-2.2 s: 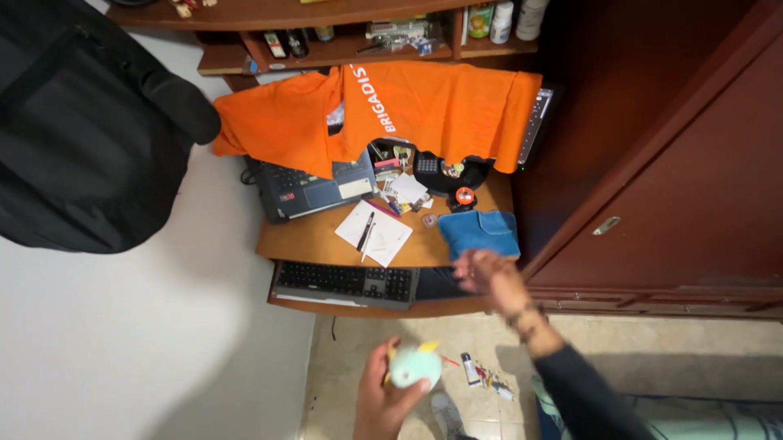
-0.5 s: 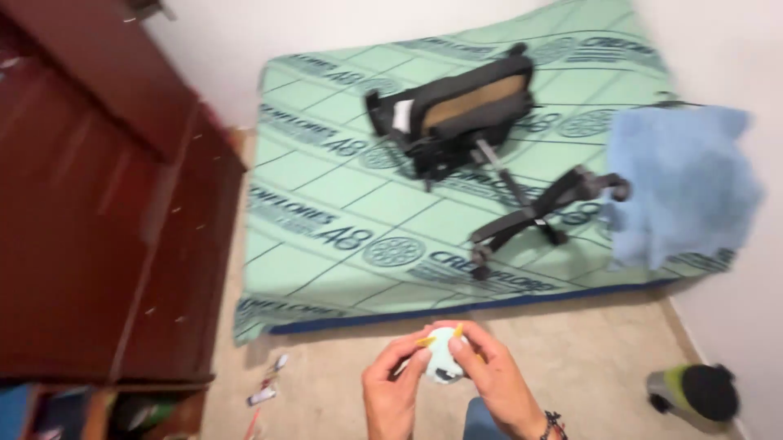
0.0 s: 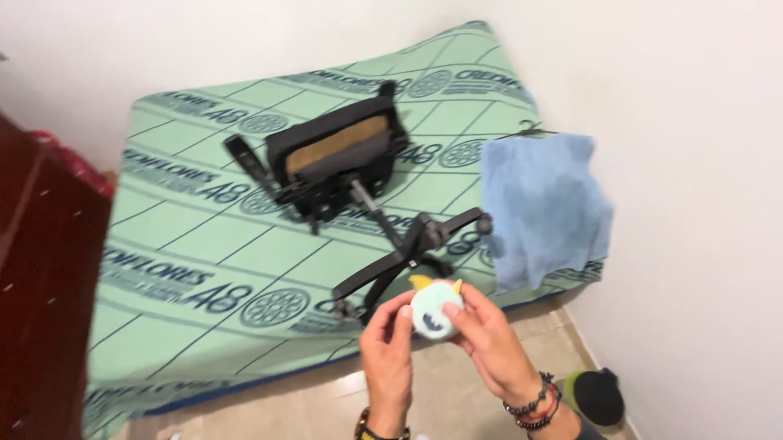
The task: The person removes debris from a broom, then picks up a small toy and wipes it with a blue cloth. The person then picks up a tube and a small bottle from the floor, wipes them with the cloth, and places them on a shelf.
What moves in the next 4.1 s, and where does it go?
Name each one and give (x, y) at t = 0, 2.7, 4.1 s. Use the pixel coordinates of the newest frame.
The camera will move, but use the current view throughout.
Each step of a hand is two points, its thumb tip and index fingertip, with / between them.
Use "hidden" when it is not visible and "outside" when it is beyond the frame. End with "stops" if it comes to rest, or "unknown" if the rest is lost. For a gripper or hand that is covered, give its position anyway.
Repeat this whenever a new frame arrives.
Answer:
small mint-green toy with yellow horns: (436, 309) (520, 45) hidden
left hand: (407, 310)/(414, 298) (485, 137)/(479, 137) outside
right hand: (446, 308)/(431, 290) (501, 86)/(495, 89) outside

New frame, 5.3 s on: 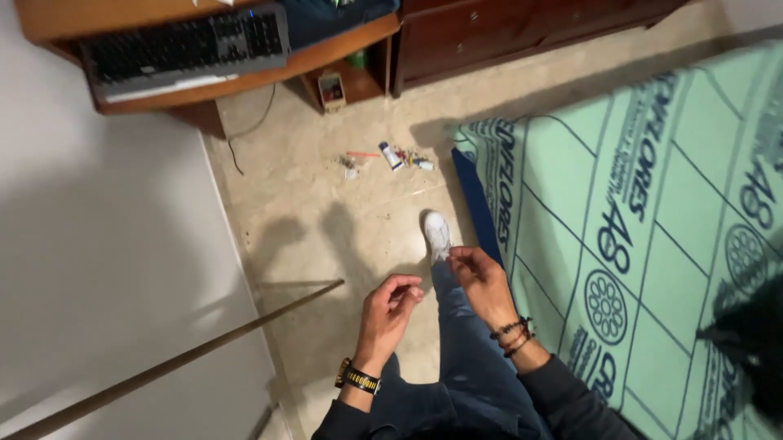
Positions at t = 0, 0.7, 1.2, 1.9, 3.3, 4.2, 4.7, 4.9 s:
blue cloth: hidden hidden hidden hidden hidden hidden (414, 172) (387, 169)
left hand: (415, 289)/(420, 281) (413, 186)/(414, 181) (385, 159)/(386, 154) (389, 157)/(387, 157) (381, 156)/(385, 158) (369, 156)/(366, 151) (381, 155)/(379, 152) (387, 155)/(385, 156)
right hand: (458, 263)/(450, 253) (438, 161)/(431, 156) (397, 159)/(397, 154) (396, 153)/(396, 148) (412, 146)/(411, 142) (414, 71)/(415, 58) (430, 154)/(426, 151) (403, 170)/(395, 171)

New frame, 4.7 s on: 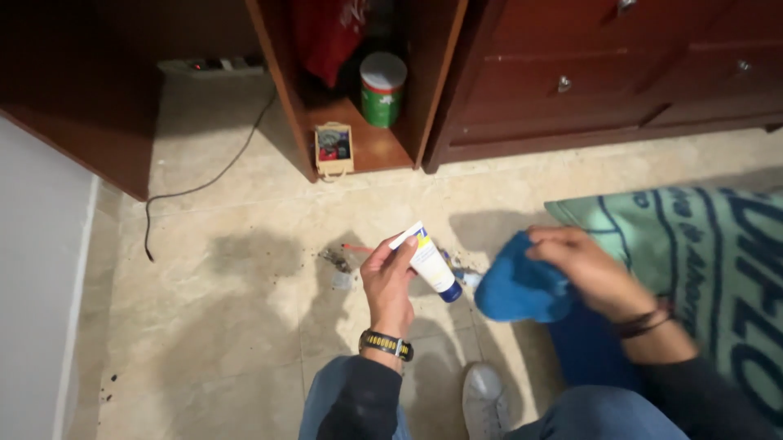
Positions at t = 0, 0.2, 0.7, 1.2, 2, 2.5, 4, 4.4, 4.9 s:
blue cloth: (524, 284) (462, 264) (420, 265) (450, 289) (484, 265) (468, 249) (464, 289) (499, 248) (477, 228)
white tube with dark blue cap: (428, 262) (419, 244) (402, 244) (427, 253) (479, 272) (455, 225) (435, 243) (457, 266) (454, 279)
left hand: (417, 240)/(410, 233) (426, 243)/(422, 244) (402, 245)/(402, 253) (432, 255)/(432, 266) (473, 239)/(482, 246) (432, 241)/(456, 257) (454, 244)/(463, 235) (466, 282)/(451, 265) (468, 294)/(457, 287)
right hand: (534, 246)/(521, 241) (472, 276)/(451, 278) (443, 273)/(421, 272) (423, 280)/(452, 272) (512, 211)/(489, 246) (440, 234)/(449, 244) (462, 230)/(453, 254) (542, 212)/(485, 203) (479, 216)/(467, 265)

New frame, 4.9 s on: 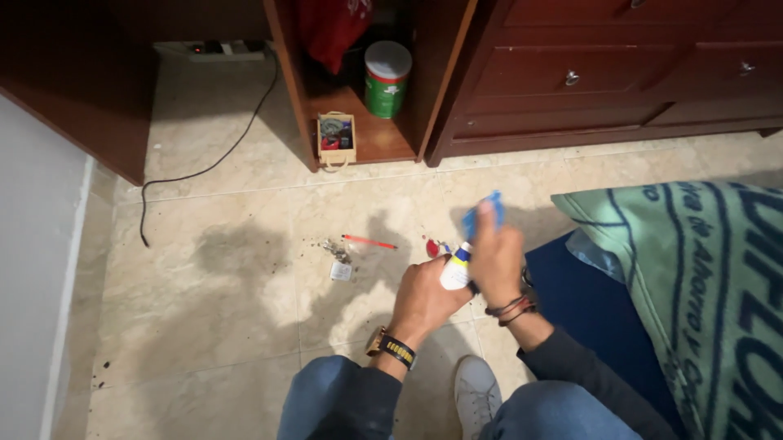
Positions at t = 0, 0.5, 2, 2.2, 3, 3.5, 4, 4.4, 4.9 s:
blue cloth: (481, 218) (457, 211) (434, 240) (431, 289) (490, 333) (421, 256) (399, 247) (399, 247) (415, 266)
white tube with dark blue cap: (456, 269) (451, 289) (406, 233) (385, 235) (408, 253) (397, 245) (370, 241) (372, 240) (388, 243)
small white bottle with blue nozzle: hidden hidden (478, 272) (478, 272) (478, 272) (471, 273) (467, 273) (474, 281) (500, 253)
left hand: (470, 285)/(459, 277) (438, 216)/(433, 236) (433, 233)/(428, 236) (408, 225)/(397, 232) (445, 254)/(441, 243) (416, 260)/(420, 247) (396, 233)/(391, 238) (388, 236)/(394, 238) (421, 236)/(402, 242)
right hand: (484, 205)/(469, 255) (450, 218)/(460, 210) (430, 257)/(422, 238) (423, 297)/(425, 296) (478, 304)/(471, 294) (453, 232)/(450, 232) (469, 288)/(475, 272) (477, 284)/(483, 284) (515, 255)/(512, 262)

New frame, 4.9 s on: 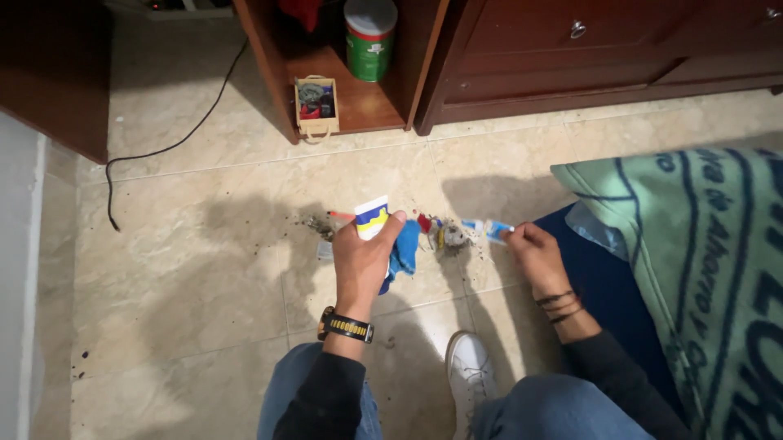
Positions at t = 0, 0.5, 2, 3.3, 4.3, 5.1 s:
blue cloth: (404, 249) (441, 281) (464, 274) (469, 209) (443, 214) (449, 252)
white tube with dark blue cap: (373, 226) (405, 239) (373, 240) (447, 245) (405, 256) (395, 248)
small white bottle with blue nozzle: (495, 230) (434, 208) (397, 204) hidden (438, 252) (434, 219)
left hand: (408, 217)/(390, 224) (462, 221)/(420, 223) (395, 216)/(392, 210) (454, 251)/(454, 245) (440, 240)/(425, 237) (427, 225)/(424, 227)
right hand: (511, 231)/(508, 239) (445, 224)/(432, 223) (517, 260)/(521, 280) (475, 194)/(475, 224) (443, 224)/(431, 225) (443, 216)/(428, 227)

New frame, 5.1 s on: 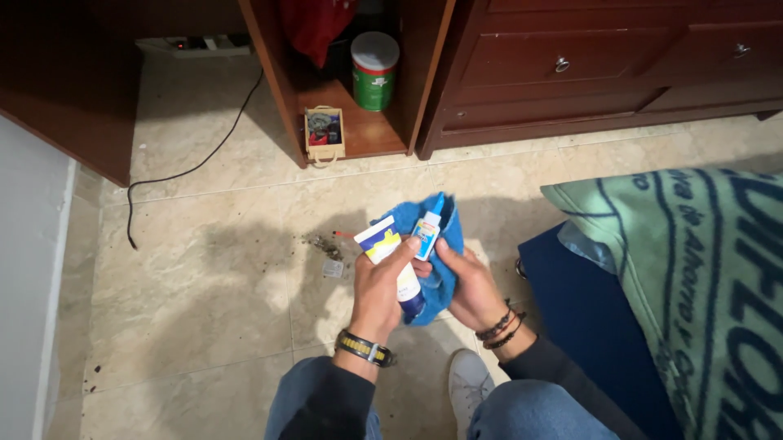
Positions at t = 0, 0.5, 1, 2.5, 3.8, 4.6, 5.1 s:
blue cloth: (440, 263) (448, 232) (432, 258) (429, 269) (439, 297) (442, 296) (453, 292)
white tube with dark blue cap: (391, 260) (402, 263) (364, 246) (373, 240) (389, 253) (394, 247) (429, 260)
small white bottle with blue nozzle: (427, 232) (435, 248) (439, 236) (412, 252) (429, 260) (438, 249) (446, 260)
left hand: (420, 238)/(418, 241) (435, 251)/(428, 249) (393, 231)/(390, 235) (400, 240)/(391, 232) (426, 246)/(422, 236) (427, 248)/(419, 242) (448, 262)/(435, 255)
right hand: (435, 229)/(421, 240) (447, 205)/(426, 235) (442, 235)/(442, 246) (448, 242)/(423, 233) (455, 241)/(435, 250) (449, 246)/(449, 274) (456, 249)/(451, 262)

